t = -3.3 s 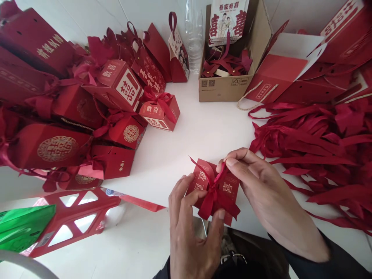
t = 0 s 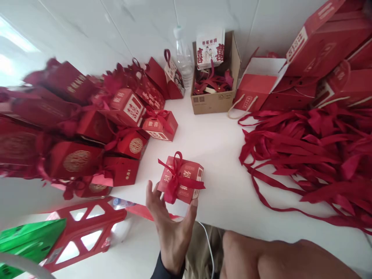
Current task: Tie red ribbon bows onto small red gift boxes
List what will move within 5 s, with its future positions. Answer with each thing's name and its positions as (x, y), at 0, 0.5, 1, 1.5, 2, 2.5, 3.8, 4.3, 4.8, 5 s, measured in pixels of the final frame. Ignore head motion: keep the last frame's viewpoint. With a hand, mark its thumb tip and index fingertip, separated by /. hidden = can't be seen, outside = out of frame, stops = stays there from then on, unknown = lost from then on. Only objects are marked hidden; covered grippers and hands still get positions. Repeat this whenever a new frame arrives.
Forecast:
small red gift box with ribbon bow: (181, 180) (149, 149) (150, 145) stops
small red gift box with rope handles: (320, 40) (320, 40) (320, 40) (320, 40) (320, 40) hidden (209, 152) stops
red satin ribbon: hidden hidden hidden hidden hidden hidden hidden (217, 195) (237, 190) (249, 173)
left hand: (195, 200)/(152, 182) (157, 163)/(122, 158) (182, 162)/(173, 153) (267, 174)/(285, 171) (247, 161)/(259, 160) (240, 161)/(247, 153) (220, 183)/(226, 175) (176, 177)/(188, 185) (246, 202)/(256, 209) (237, 196)/(247, 198)

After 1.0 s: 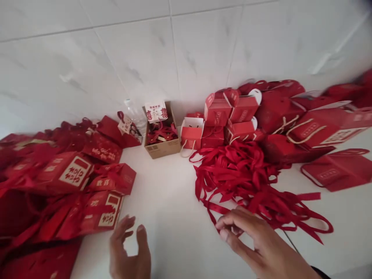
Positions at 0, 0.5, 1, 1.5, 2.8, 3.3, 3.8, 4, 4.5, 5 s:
small red gift box with rope handles: (327, 128) (327, 128) (327, 128) hidden (162, 207) (162, 207) (162, 207) (162, 207) (175, 220) (175, 219)
red satin ribbon: hidden hidden hidden hidden hidden (175, 261) (189, 246) (195, 221) (199, 219) (196, 211)
left hand: (140, 225)/(129, 216) (219, 209)/(228, 202) (202, 200)/(210, 196) (195, 203)/(198, 193) (171, 245)/(178, 230) (114, 266)/(129, 270) (198, 258)/(205, 263) (188, 255)/(196, 253) (161, 236)/(148, 214) (169, 223)/(176, 209)
right hand: (222, 229)/(219, 233) (287, 160)/(288, 158) (346, 120)/(365, 109) unknown

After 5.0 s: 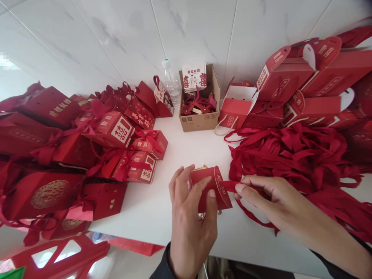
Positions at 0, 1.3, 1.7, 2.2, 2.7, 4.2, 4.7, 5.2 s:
small red gift box with rope handles: (209, 189) (211, 190) (205, 191) (204, 191) (209, 190) (211, 192) (216, 196) (216, 198)
red satin ribbon: (235, 188) (235, 209) (231, 219) (189, 192) (189, 190) (208, 190) (215, 189) (218, 190)
left hand: (205, 192)/(213, 180) (196, 188)/(204, 189) (188, 197)/(177, 181) (187, 198)/(179, 182) (160, 187)/(165, 193) (188, 187)/(187, 188) (203, 188)/(194, 175) (205, 182)/(212, 186)
right hand: (232, 188)/(241, 204) (210, 184)/(203, 186) (199, 180)/(198, 186) (193, 184)/(192, 193) (208, 187)/(201, 171) (225, 173)/(222, 179) (233, 176)/(233, 181) (228, 183)/(232, 181)

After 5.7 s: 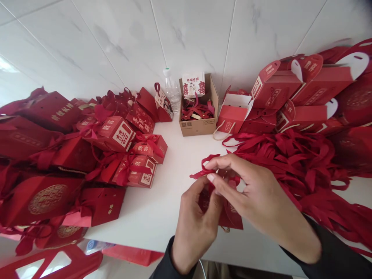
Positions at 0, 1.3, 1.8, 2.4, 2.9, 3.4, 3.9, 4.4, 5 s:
red satin ribbon: (212, 167) (210, 199) (210, 199) (220, 196) (217, 198) (218, 199) stops
left hand: (222, 187)/(226, 190) (210, 189)/(219, 186) (210, 194)/(218, 191) (211, 203)/(214, 199) (195, 197)/(194, 202) (189, 200)/(187, 198) (190, 198)/(193, 206) (189, 193)/(194, 200) (198, 196)/(197, 200)
right hand: (213, 174)/(206, 171) (216, 188)/(211, 191) (221, 180)/(226, 190) (239, 188)/(240, 198) (247, 196)/(248, 209) (249, 194)/(247, 196) (249, 195)/(249, 199) (243, 200)/(248, 210) (239, 199)/(244, 210)

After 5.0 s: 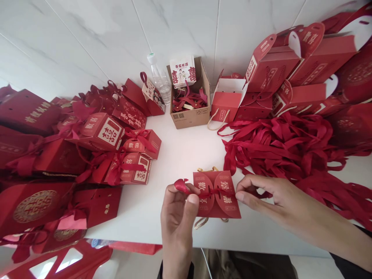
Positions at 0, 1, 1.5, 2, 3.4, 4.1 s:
left hand: (190, 191)/(191, 195) (199, 192)/(191, 191) (192, 193)/(183, 185) (193, 193)/(181, 180) (204, 193)/(193, 177) (164, 189)/(175, 183)
right hand: (234, 190)/(239, 200) (228, 185)/(231, 195) (228, 189)/(231, 194) (238, 190)/(235, 190) (224, 182)/(227, 191) (245, 177)/(240, 178)

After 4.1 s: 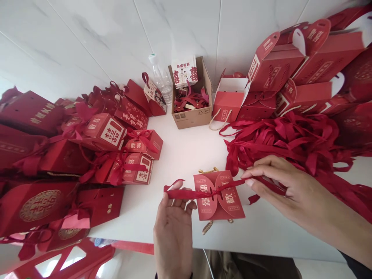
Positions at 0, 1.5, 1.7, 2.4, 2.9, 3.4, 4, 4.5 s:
red satin ribbon: (215, 192) (215, 192) (216, 190) (213, 187) (216, 183) (216, 181) (216, 184) (214, 183)
left hand: (166, 189)/(177, 183) (181, 196)/(193, 209) (195, 190)/(196, 189) (200, 186)/(199, 174) (198, 182)/(208, 172) (198, 182)/(208, 180) (193, 185)/(202, 180) (203, 180)/(203, 179)
right hand: (248, 178)/(242, 179) (236, 181)/(229, 173) (233, 180)/(229, 181) (230, 187)/(220, 182) (241, 174)/(228, 175) (239, 177)/(231, 176) (234, 180)/(226, 179) (225, 177)/(217, 173)

